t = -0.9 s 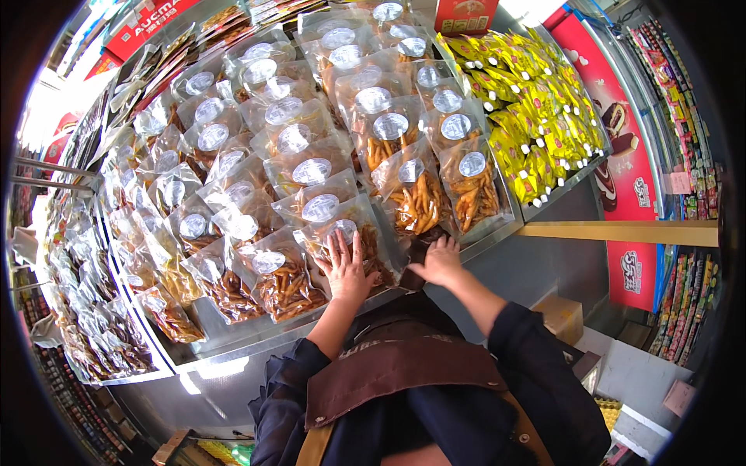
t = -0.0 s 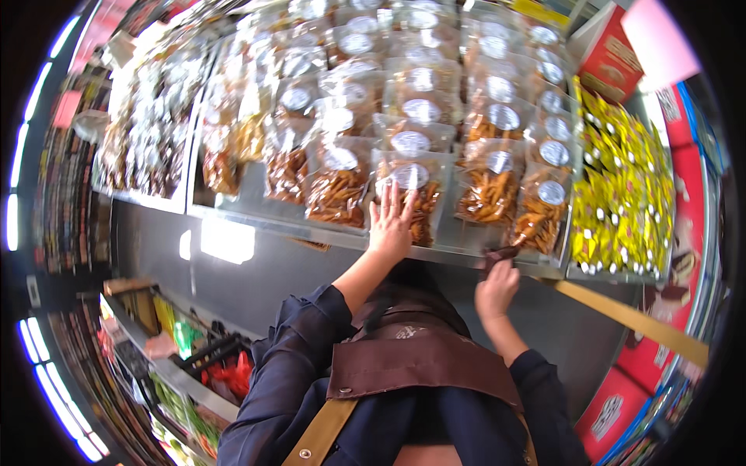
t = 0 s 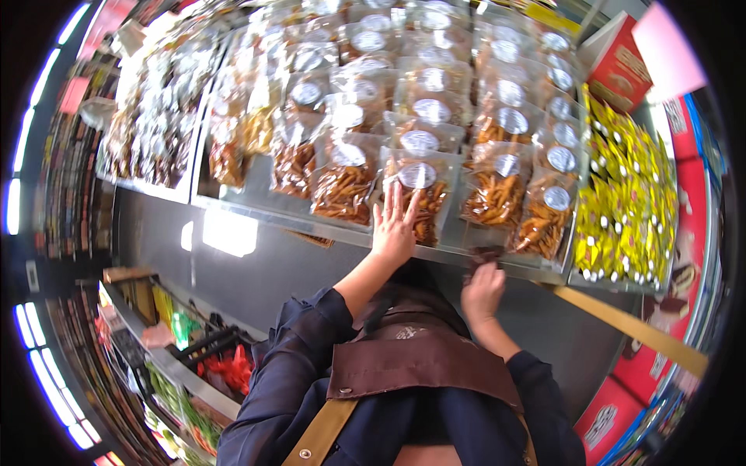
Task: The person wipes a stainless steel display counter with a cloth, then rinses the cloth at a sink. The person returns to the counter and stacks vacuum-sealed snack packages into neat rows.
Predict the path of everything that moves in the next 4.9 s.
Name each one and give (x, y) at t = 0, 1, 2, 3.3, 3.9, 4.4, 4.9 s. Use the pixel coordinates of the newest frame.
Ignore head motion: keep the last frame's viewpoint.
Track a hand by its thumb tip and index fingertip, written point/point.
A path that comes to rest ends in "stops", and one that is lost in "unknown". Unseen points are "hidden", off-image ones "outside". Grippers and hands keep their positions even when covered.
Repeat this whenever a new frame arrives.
dark brown cloth: (481, 260) (294, 210) (253, 186) (191, 210) (202, 189) hidden hidden
left hand: (410, 230)/(416, 192) (270, 342)/(261, 332) (199, 279)/(197, 272) (162, 207)/(166, 204) (151, 153)/(155, 150) (173, 78)/(176, 71) (221, 30)/(223, 22)
right hand: (477, 280)/(483, 264) (303, 215)/(302, 202) (258, 193)/(256, 184) (194, 206)/(196, 199) (204, 158)/(208, 142) (220, 125)/(226, 112) (214, 129)/(222, 116)

